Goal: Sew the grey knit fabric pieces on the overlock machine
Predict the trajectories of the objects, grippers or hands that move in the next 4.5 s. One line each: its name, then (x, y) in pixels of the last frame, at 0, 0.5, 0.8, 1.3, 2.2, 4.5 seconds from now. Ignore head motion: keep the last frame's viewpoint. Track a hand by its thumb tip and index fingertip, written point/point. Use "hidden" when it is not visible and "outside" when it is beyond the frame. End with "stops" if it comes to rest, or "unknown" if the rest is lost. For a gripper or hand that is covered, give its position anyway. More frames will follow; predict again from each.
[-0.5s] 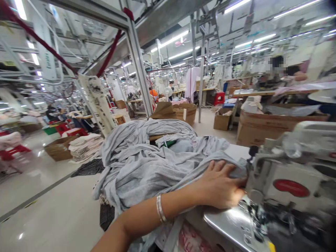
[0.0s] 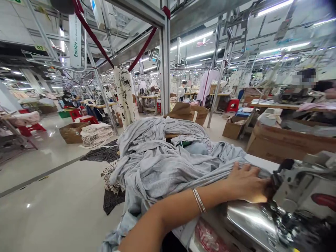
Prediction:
grey knit garment: (171, 178) (167, 176) (164, 176) (164, 190) (161, 173) (165, 172)
left hand: (269, 193)/(270, 180) (268, 184)/(261, 181) (266, 180)/(260, 180) outside/(193, 249) (142, 117)/(140, 108) (100, 191)/(115, 181)

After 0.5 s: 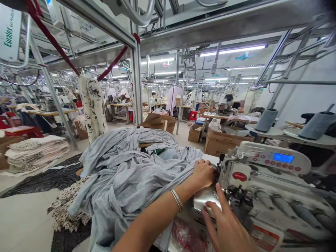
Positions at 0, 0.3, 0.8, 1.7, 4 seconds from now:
grey knit garment: (144, 188) (142, 189) (143, 202) (139, 185) (143, 184)
left hand: (217, 175)/(214, 174) (216, 172)/(213, 173) outside/(173, 250) (117, 130)/(114, 121) (75, 218)/(90, 205)

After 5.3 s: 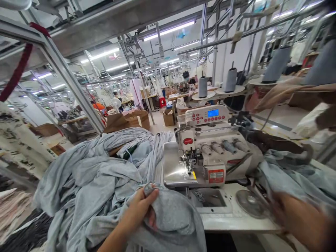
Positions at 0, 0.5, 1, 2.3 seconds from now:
grey knit garment: (152, 213) (150, 221) (150, 214) (158, 206)
grey knit fabric piece: (297, 181) (297, 181) (297, 181) (324, 187)
red and black thread snips: (261, 195) (260, 192) (259, 190) (266, 200)
left hand: (160, 189)/(157, 196) (159, 190)/(158, 197) (157, 186)/(153, 188) (182, 201)/(179, 212)

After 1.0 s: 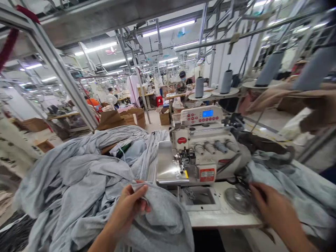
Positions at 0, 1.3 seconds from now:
grey knit garment: (142, 213) (150, 205)
red and black thread snips: (248, 189) (254, 198)
left hand: (150, 185)/(146, 187) (174, 200)/(171, 211)
right hand: (251, 187)/(250, 187) (297, 164)/(303, 158)

